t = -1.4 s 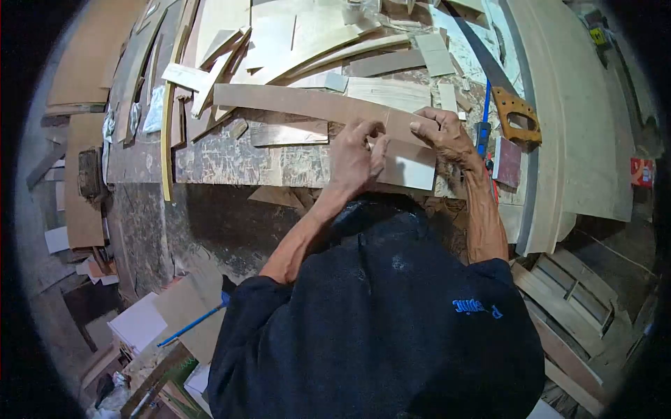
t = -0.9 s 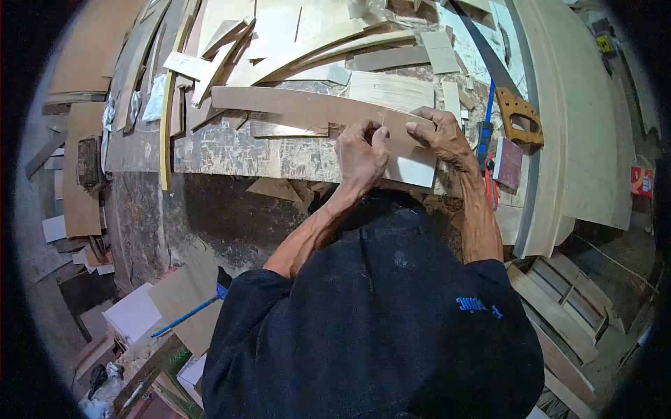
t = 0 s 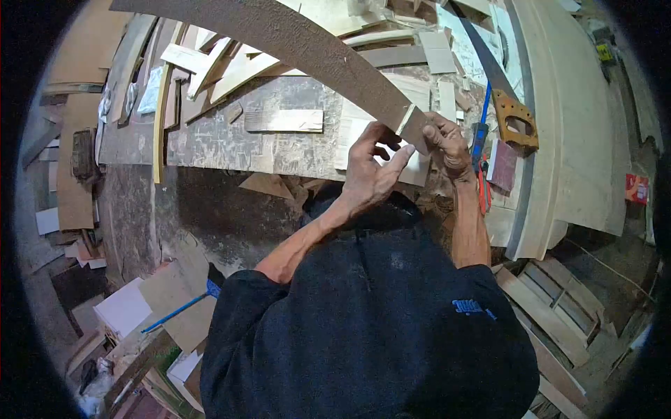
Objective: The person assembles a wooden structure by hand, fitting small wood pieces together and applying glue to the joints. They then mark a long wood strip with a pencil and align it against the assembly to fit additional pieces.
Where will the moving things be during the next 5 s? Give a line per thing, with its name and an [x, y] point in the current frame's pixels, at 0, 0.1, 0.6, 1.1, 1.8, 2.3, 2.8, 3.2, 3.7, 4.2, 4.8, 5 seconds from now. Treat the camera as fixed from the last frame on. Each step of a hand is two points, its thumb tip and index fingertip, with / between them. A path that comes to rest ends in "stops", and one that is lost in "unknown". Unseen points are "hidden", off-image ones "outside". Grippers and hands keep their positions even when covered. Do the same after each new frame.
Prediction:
long tapered plywood strip: [288, 37] [293, 38] [322, 55] [262, 75] [301, 108] [306, 112] [289, 69] [309, 64] [336, 75] [355, 76] [335, 79] [315, 71]
small rectangular plywood piece: [416, 129] [415, 129] [406, 137] [383, 139] [370, 130] [370, 139] [358, 156] [343, 158] [346, 165] [352, 171] [342, 168] [334, 160]
dark pencil: hidden hidden hidden hidden [474, 166] [474, 166] [474, 166] [453, 155] [418, 139] [366, 151] [413, 141] [411, 126]
left hand: [410, 148]/[401, 130] [410, 147]/[400, 131] [406, 145]/[388, 134] [388, 137]/[384, 139] [340, 115]/[355, 109] [353, 129]/[364, 128] [356, 141]/[359, 134] [347, 157]/[348, 147] [350, 165]/[352, 148] [358, 169]/[357, 148] [349, 163]/[349, 151] [339, 156]/[339, 141]
right hand: [426, 125]/[414, 119] [423, 126]/[411, 121] [417, 128]/[397, 130] [395, 130]/[381, 136] [403, 135]/[381, 108] [399, 138]/[382, 123] [418, 147]/[406, 148] [465, 140]/[468, 140] [422, 139]/[416, 129] [383, 147]/[370, 141] [426, 135]/[421, 132] [421, 124]/[417, 123]

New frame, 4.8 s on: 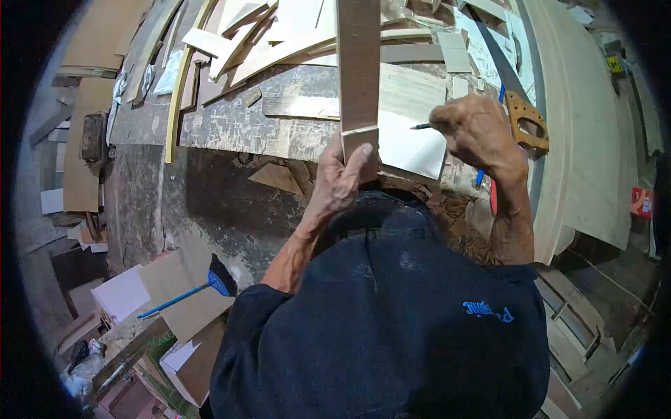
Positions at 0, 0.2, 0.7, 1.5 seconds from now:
long tapered plywood strip: [359, 63] [340, 54] [325, 44] [317, 52]
small rectangular plywood piece: [361, 149] [353, 140] [366, 123] [401, 118]
dark pencil: [432, 126] [431, 109] [391, 132] [421, 111]
left hand: [368, 144]/[368, 133] [359, 136]/[359, 123] [370, 118]/[370, 107] [336, 91]/[346, 96]
right hand: [443, 123]/[438, 122] [439, 111]/[435, 111] [378, 157]/[393, 128] [416, 145]/[400, 113]

